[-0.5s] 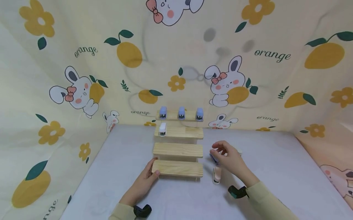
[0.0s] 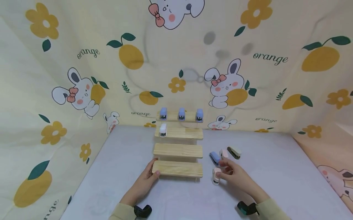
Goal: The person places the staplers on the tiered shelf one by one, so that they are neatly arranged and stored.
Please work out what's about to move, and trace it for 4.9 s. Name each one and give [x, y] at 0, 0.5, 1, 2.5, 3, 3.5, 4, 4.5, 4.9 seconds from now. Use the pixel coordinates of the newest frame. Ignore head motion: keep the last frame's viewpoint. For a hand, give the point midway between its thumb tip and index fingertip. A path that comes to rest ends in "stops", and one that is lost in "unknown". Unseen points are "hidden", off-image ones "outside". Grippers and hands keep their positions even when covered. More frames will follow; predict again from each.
pink mini stapler: [216, 175] [216, 175] [216, 174] [212, 145] [203, 140] [193, 134] [185, 132] [180, 129] [180, 130]
right hand: [220, 168] [219, 173] [218, 171] [215, 144] [205, 139] [195, 133] [187, 132] [184, 131] [184, 132]

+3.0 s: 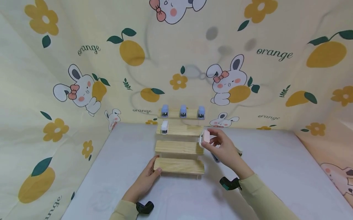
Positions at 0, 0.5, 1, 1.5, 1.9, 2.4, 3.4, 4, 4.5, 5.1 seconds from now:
pink mini stapler: [205, 137] [195, 132] [187, 130] [182, 127] stops
right hand: [207, 136] [197, 130] [189, 130] [185, 128] [185, 130] [185, 128] [183, 131] [182, 131] [185, 131] [208, 134]

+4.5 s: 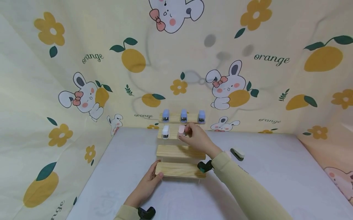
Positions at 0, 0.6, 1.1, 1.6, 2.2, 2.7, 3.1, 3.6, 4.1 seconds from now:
olive and beige mini stapler: [237, 154] [237, 154] [237, 154] [237, 154] [237, 154] [237, 152] [236, 153] [238, 153] [234, 145]
right hand: [186, 135] [208, 138] [227, 144] [240, 151] [239, 156] [237, 150] [237, 150] [238, 150] [236, 143]

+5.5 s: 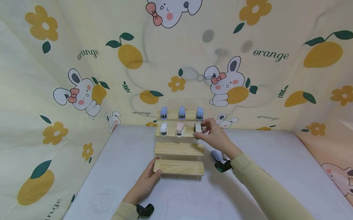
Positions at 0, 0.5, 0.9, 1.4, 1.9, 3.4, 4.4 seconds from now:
pink mini stapler: [225, 156] [225, 156] [225, 156] [225, 156] [225, 153] [224, 149] [188, 153]
right hand: [201, 129] [202, 129] [211, 133] [224, 143] [229, 149] [227, 147] [190, 153]

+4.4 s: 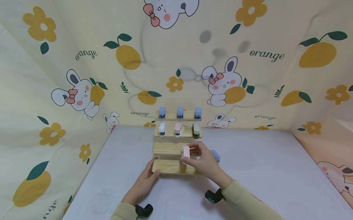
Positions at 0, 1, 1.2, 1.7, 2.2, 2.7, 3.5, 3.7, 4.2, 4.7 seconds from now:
pink mini stapler: [186, 153] [161, 145] stops
right hand: [188, 152] [164, 147] [164, 148] [171, 155] [191, 156] [212, 152] [215, 156] stops

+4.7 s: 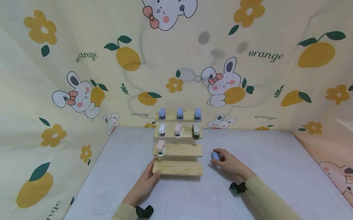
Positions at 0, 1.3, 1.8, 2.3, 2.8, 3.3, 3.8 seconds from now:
blue mini stapler: [215, 156] [213, 161] [210, 156] [197, 150] [180, 149] stops
right hand: [215, 155] [214, 158] [212, 154] [198, 149] [183, 148] [183, 148] [187, 151]

